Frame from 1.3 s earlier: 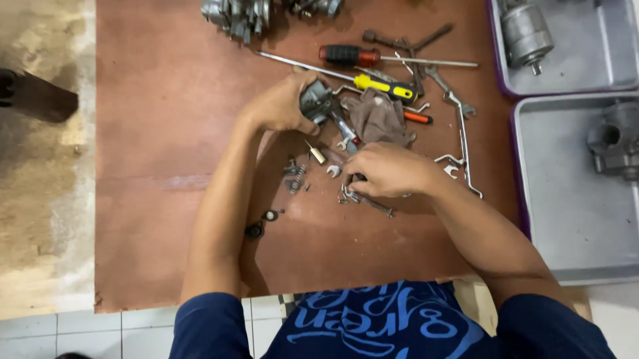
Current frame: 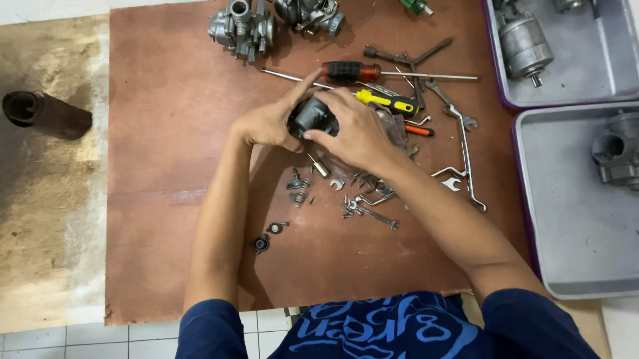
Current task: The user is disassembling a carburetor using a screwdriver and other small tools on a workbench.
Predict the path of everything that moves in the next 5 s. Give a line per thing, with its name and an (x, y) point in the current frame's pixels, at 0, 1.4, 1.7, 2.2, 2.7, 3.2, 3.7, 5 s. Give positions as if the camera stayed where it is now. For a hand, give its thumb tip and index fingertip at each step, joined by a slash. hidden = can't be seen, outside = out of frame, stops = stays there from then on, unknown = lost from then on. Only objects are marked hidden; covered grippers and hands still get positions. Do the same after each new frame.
gray metal float bowl cover: (313, 115) (335, 97) (338, 107) (288, 180) (270, 202) stops
left hand: (296, 152)/(320, 68) (298, 153)/(319, 100) (299, 155)/(319, 102) (297, 156)/(323, 105) (301, 156)/(321, 106) (299, 154)/(319, 113) (300, 153)/(315, 106) (299, 154)/(323, 100)
right hand: (306, 140)/(318, 93) (348, 93)/(341, 83) (359, 82)/(341, 95) (291, 189)/(288, 163) (281, 225)/(270, 201) (306, 206)/(295, 190) (362, 170)/(349, 158) (323, 147)/(333, 109)

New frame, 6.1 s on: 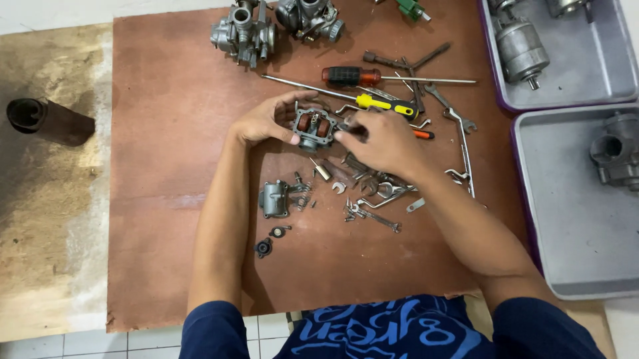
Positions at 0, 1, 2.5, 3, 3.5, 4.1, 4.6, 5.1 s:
left hand: (298, 145)/(316, 94) (301, 116)/(315, 101) (300, 143)/(312, 114) (302, 148)/(309, 118) (303, 149)/(309, 119) (299, 149)/(309, 118) stops
right hand: (338, 136)/(353, 132) (354, 149)/(341, 118) (335, 119)/(311, 114) (333, 127)/(334, 120) (334, 130)/(336, 123) (409, 126)/(410, 118) (447, 96)/(447, 88) (432, 138)/(432, 129)

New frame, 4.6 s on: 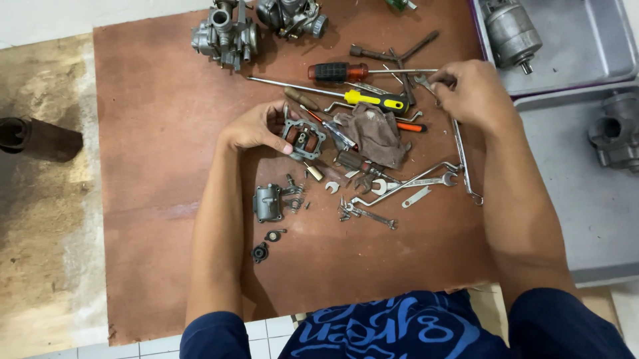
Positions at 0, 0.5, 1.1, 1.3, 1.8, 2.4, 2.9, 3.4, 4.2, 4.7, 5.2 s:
carburetor body with brown floats: (303, 139) (301, 138) (300, 140) (300, 139) (300, 143) (299, 150) (303, 151) (308, 151) stops
brown cloth rag: (375, 135) (375, 135) (395, 131) (423, 137) hidden hidden (413, 147) stops
wooden-handled awl: (306, 101) (306, 101) (306, 101) (306, 101) (306, 101) (299, 82) (309, 80) (301, 85) (299, 89) (294, 89) (288, 90)
left hand: (288, 153)/(297, 120) (286, 152)/(296, 118) (284, 153)/(295, 120) (286, 154)/(295, 120) (283, 157)/(297, 122) (284, 161)/(300, 128) (286, 161)/(300, 131) stops
right hand: (434, 87)/(435, 79) (420, 131)/(420, 121) (419, 124)/(424, 116) (452, 123)/(456, 120) (343, 120)/(343, 114) (331, 107)/(331, 105) (312, 124)/(308, 119) (312, 128)/(309, 122) (312, 131)/(310, 127) stops

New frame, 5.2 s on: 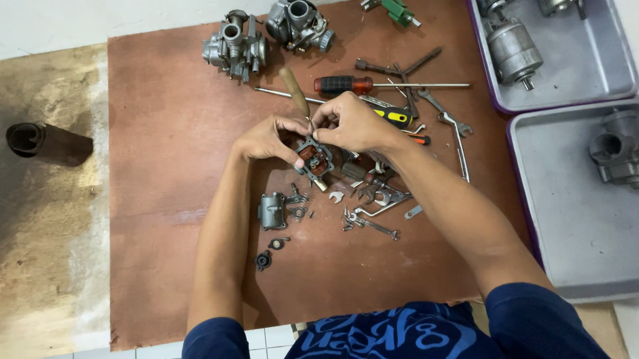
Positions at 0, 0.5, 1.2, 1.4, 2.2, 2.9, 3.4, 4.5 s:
carburetor body with brown floats: (313, 160) (314, 159) (314, 160) (315, 160) (327, 160) stops
wooden-handled awl: (299, 97) (298, 96) (290, 101) (299, 98) (356, 115) (356, 123) (354, 123) (349, 128)
left hand: (298, 168)/(310, 137) (297, 168)/(310, 138) (298, 168)/(310, 139) (299, 168)/(311, 140) (317, 179)/(330, 150) stops
right hand: (316, 137)/(314, 134) (316, 136)/(312, 134) (317, 139)/(314, 137) (320, 139)/(317, 135) (348, 153)/(346, 150) (348, 160)/(348, 153) (348, 160)/(347, 153) (347, 161)/(345, 158)

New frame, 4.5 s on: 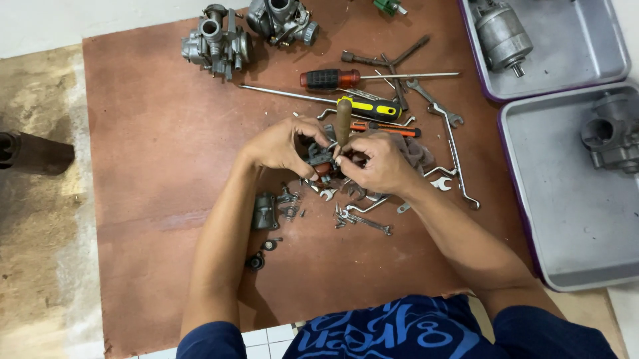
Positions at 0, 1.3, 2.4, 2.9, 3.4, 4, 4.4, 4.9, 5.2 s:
carburetor body with brown floats: (319, 159) (319, 157) (319, 160) (317, 159) (317, 158) (309, 154) stops
wooden-handled awl: (342, 126) (338, 127) (338, 120) (338, 120) (337, 121) (346, 91) (354, 104) (349, 124) (361, 146)
left hand: (311, 180)/(326, 153) (311, 179)/(326, 152) (307, 178)/(324, 150) (307, 177)/(324, 150) (306, 177)/(324, 149) (295, 162)/(311, 133) stops
right hand: (342, 160)/(340, 157) (339, 158)/(338, 156) (338, 158)/(335, 156) (337, 156)/(334, 152) (337, 157)/(333, 154) (327, 132)/(325, 132) (334, 140)/(330, 139) (332, 158)/(332, 156) (337, 159)/(323, 143)

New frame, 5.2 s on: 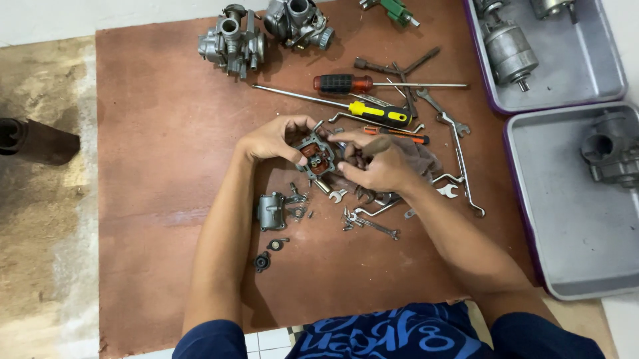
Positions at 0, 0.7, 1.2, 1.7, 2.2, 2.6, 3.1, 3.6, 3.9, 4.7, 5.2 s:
carburetor body with brown floats: (316, 158) (318, 159) (319, 159) (318, 160) (308, 159) (311, 154) (318, 148) (327, 150) stops
wooden-handled awl: (372, 149) (370, 182) (360, 195) (364, 187) (352, 194) (340, 190) (341, 190) (375, 186) (404, 107) (369, 101) (362, 124)
left hand: (303, 166)/(320, 136) (304, 169)/(321, 140) (305, 171)/(319, 142) (306, 172)/(323, 139) (312, 150)/(331, 143) (312, 155)/(338, 125) (320, 178)/(337, 120) (335, 179)/(343, 129) (335, 179)/(344, 132) (328, 178)/(341, 138) (333, 183)/(334, 132)
right hand: (348, 160)/(336, 144) (335, 164)/(329, 143) (340, 162)/(330, 141) (340, 167)/(330, 147) (331, 181)/(327, 153) (326, 179)/(326, 152) (330, 178)/(328, 156) (360, 175)/(355, 154) (374, 132)/(374, 122) (354, 120)/(347, 112) (346, 131)/(344, 131)

